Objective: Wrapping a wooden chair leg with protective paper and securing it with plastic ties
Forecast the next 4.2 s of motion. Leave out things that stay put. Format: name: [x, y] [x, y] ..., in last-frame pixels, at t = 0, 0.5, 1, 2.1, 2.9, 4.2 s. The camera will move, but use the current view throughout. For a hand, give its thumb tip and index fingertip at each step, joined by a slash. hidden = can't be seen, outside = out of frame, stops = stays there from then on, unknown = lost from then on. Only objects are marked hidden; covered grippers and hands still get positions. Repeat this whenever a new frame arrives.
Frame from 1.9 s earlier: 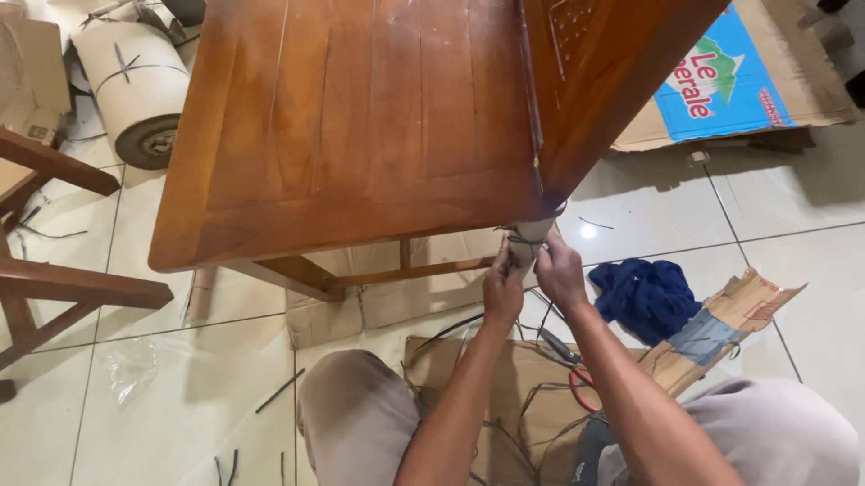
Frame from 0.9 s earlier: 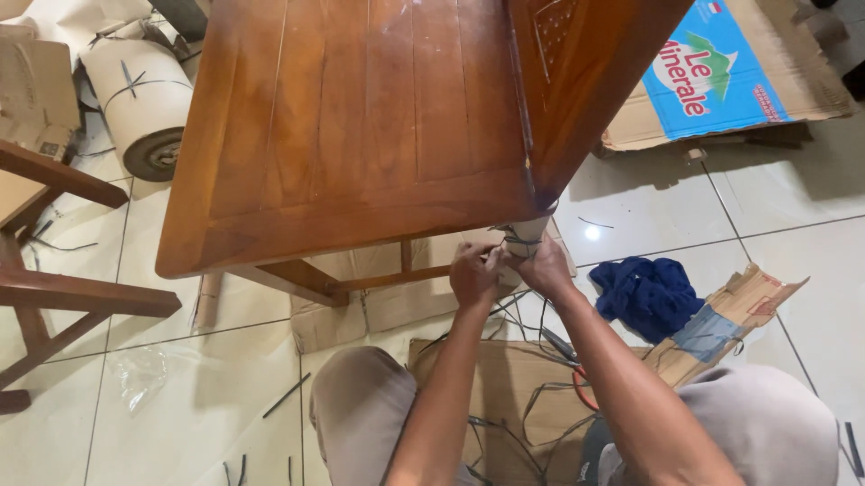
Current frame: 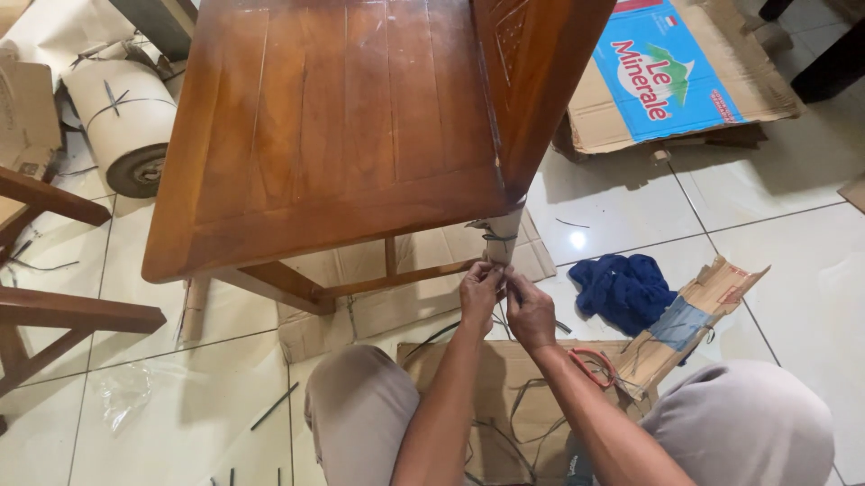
long black plastic tie: [501, 274] [503, 291] [506, 292] [505, 286] stops
left hand: [503, 268]/[499, 269] [506, 280]/[504, 283] [503, 287]/[504, 287] [497, 282]/[499, 275] [498, 272]/[498, 270] [496, 275]/[496, 281]
right hand: [507, 287]/[500, 277] [509, 302]/[502, 294] [512, 285]/[512, 282] [506, 289]/[507, 289] [503, 272]/[501, 264] [524, 259]/[524, 261]

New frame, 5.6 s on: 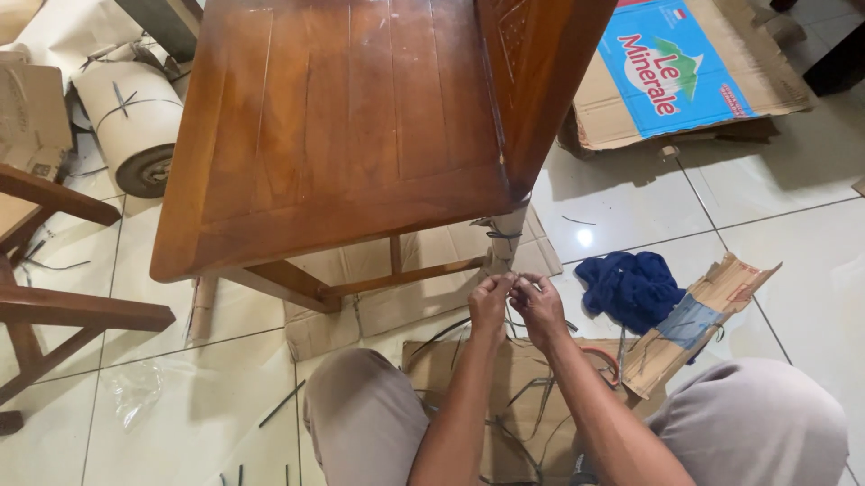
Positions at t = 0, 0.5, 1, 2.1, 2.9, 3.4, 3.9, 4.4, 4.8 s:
long black plastic tie: [514, 286] [512, 281] [511, 283] [506, 272] [507, 270] [506, 271] [507, 270] [506, 269] [510, 263]
left hand: [513, 275]/[513, 279] [514, 285]/[516, 285] [502, 290]/[507, 283] [492, 260]/[502, 268] [500, 260]/[500, 267] [501, 265]/[503, 268] [504, 270]/[499, 260] [495, 267]/[496, 262] [492, 260]/[493, 257]
right hand: [520, 279]/[523, 274] [509, 276]/[513, 273] [516, 273]/[511, 273] [509, 274]/[506, 270] [508, 269]/[512, 264] [513, 271]/[508, 265] [509, 271]/[507, 267] [509, 270]/[510, 267] [523, 263]/[527, 265]

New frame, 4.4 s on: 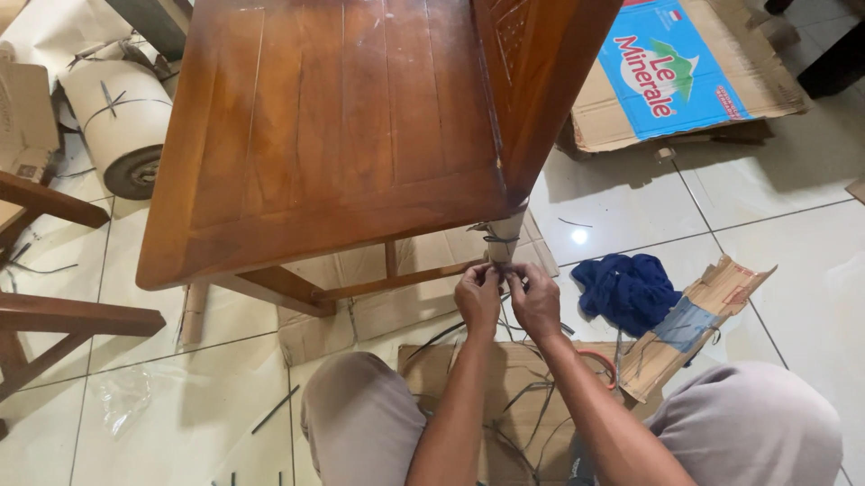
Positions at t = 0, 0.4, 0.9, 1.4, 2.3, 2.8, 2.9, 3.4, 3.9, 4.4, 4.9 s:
red-handled scissors: [595, 363] [595, 363] [595, 363] [595, 363] [595, 363] [580, 376] [579, 372] [555, 354] [542, 342] [548, 339] [555, 334]
long black plastic tie: [503, 274] [507, 268] [511, 272] [516, 282] [521, 292] [503, 303] [503, 302] [501, 298] [497, 298] [496, 299] [492, 305]
left hand: [492, 272]/[493, 266] [489, 265]/[490, 262] [487, 261]/[489, 259] [515, 269]/[511, 267] [511, 283]/[509, 287] [499, 288]/[500, 287] [499, 287]/[500, 286] [501, 283]/[499, 279] [497, 283]/[496, 280] [498, 287]/[495, 283] [487, 294]/[488, 290]
right hand: [506, 276]/[507, 272] [521, 268]/[525, 271] [527, 274]/[530, 281] [524, 284]/[528, 292] [570, 326]/[569, 326] [572, 379]/[586, 364] [578, 379]/[588, 363] [538, 343]/[538, 335] [531, 331]/[532, 327] [537, 332]/[541, 329] [546, 346]/[555, 332]

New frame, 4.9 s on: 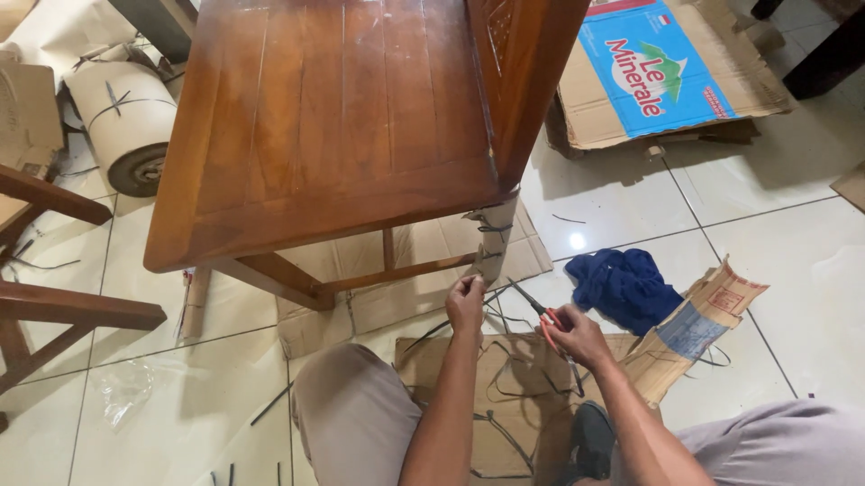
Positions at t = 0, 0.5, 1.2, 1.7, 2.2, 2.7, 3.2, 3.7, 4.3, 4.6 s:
red-handled scissors: [545, 313] [565, 310] [557, 301] stops
long black plastic tie: [487, 293] [503, 289] [504, 280] [500, 278] [495, 277] [493, 279] [490, 282] [489, 281] [493, 299] [493, 303]
left hand: [481, 282]/[482, 279] [494, 295]/[490, 288] [493, 278]/[490, 274] [494, 269]/[486, 257] [486, 269]/[474, 252] [485, 275]/[479, 244] [486, 254]/[485, 256] [476, 264]/[479, 264] [489, 283]/[498, 285] [489, 287]/[494, 288]
right hand: [538, 332]/[547, 320] [552, 324]/[557, 314] [525, 293]/[520, 298] [527, 265]/[524, 261] [508, 257]/[503, 270] [501, 265]/[506, 269] [501, 266]/[508, 270] [497, 263]/[494, 255] [496, 314]/[494, 313] [495, 316]/[492, 309]

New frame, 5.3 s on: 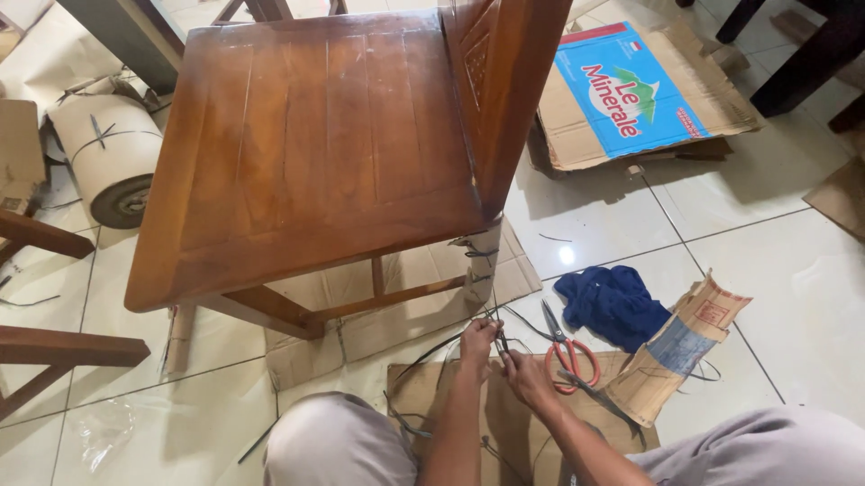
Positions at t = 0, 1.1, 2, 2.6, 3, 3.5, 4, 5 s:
long black plastic tie: [497, 337] [494, 322] [493, 316] [491, 311] [489, 310] [489, 308] [489, 309] [484, 302]
left hand: [494, 326]/[497, 324] [493, 320]/[495, 318] [486, 315]/[488, 311] [482, 302]/[483, 307] [485, 302]/[486, 306] [488, 302]/[488, 309] [487, 306]/[484, 309] [470, 304]/[468, 302]
right hand: [505, 356]/[506, 367] [495, 307]/[491, 301] [499, 308]/[494, 309] [498, 313]/[496, 312] [493, 298]/[492, 299] [492, 298]/[489, 295] [484, 296]/[487, 303] [520, 282]/[513, 287]

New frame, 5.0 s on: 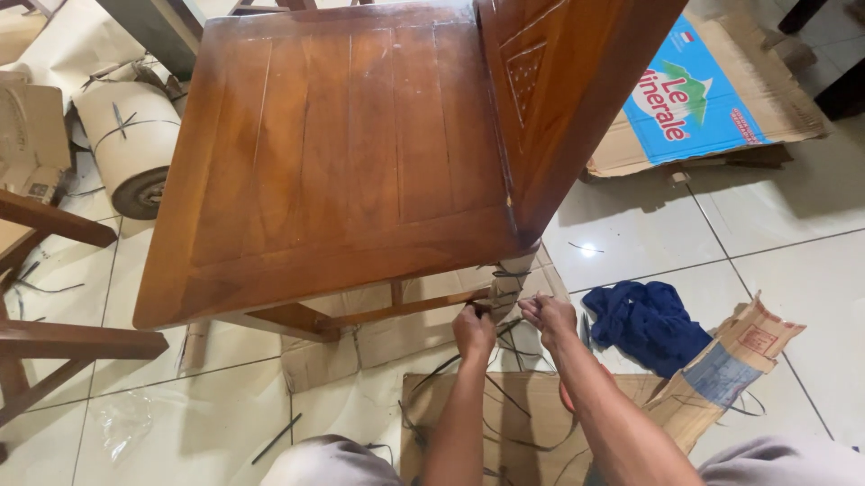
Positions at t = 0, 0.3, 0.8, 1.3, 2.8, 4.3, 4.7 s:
long black plastic tie: [503, 313] [504, 321] [503, 320] [505, 320] [504, 331] [501, 324] [502, 323]
left hand: [488, 315]/[486, 312] [486, 314]/[486, 314] [485, 304]/[490, 306] [482, 305]/[482, 308] [501, 328]/[496, 325] [497, 311]/[495, 316] [499, 310]/[496, 315]
right hand: [543, 293]/[535, 297] [544, 299]/[535, 301] [510, 315]/[508, 315] [521, 313]/[521, 322] [509, 320]/[510, 320] [506, 319]/[505, 317] [505, 318]/[503, 317]

